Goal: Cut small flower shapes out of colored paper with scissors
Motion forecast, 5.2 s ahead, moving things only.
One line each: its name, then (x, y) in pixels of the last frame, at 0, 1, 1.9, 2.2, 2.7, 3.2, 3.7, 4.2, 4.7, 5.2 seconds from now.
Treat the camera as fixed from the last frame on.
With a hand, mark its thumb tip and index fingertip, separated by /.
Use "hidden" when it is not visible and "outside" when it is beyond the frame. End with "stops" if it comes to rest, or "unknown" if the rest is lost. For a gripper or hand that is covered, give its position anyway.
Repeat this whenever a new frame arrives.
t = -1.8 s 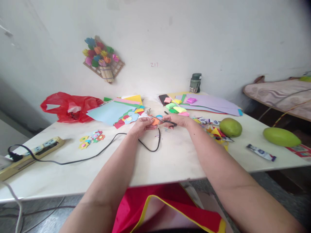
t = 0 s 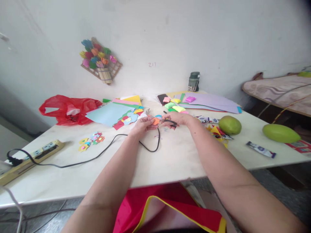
black-handled scissors: (162, 120) (160, 111) (160, 110) (159, 111) (161, 108) (161, 108) (161, 108) (161, 120) (159, 122) (158, 121)
small orange paper piece: (156, 121) (157, 122) (157, 121) (156, 121) (155, 118) (153, 118) (151, 117) (149, 117) stops
right hand: (161, 127)/(163, 126) (158, 121)/(158, 115) (159, 120)/(158, 114) (160, 120)/(157, 114) (160, 117)/(158, 111) (159, 117)/(158, 110) (158, 118)/(158, 112) (160, 126)/(162, 125) (158, 129)/(160, 127) (157, 127)/(161, 127)

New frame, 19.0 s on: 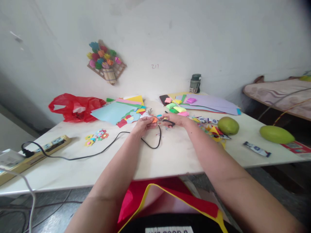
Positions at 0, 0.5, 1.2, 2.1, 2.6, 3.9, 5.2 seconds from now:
black-handled scissors: (161, 120) (161, 120) (164, 111) (160, 113) (162, 110) (163, 117) (162, 121)
left hand: (154, 119)/(153, 119) (154, 118)/(153, 119) (158, 121)/(156, 121) (159, 123)/(157, 120) (156, 121)/(153, 121) (153, 117)/(151, 118) (154, 119)/(153, 120)
right hand: (160, 125)/(158, 121) (158, 124)/(158, 125) (161, 119)/(162, 115) (159, 122)/(157, 116) (160, 119)/(160, 114) (162, 122)/(164, 123) (161, 127)/(162, 126)

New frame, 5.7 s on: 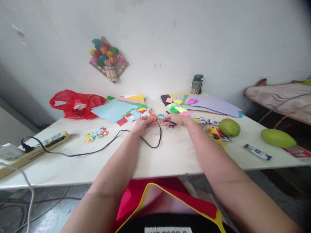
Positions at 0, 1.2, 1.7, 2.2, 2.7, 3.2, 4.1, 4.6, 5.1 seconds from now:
right hand: (161, 126)/(163, 126) (160, 126)/(163, 125) (160, 126)/(161, 124) (160, 125)/(160, 124) (160, 126)/(161, 125) (160, 126)/(161, 125) (162, 128)/(161, 120) stops

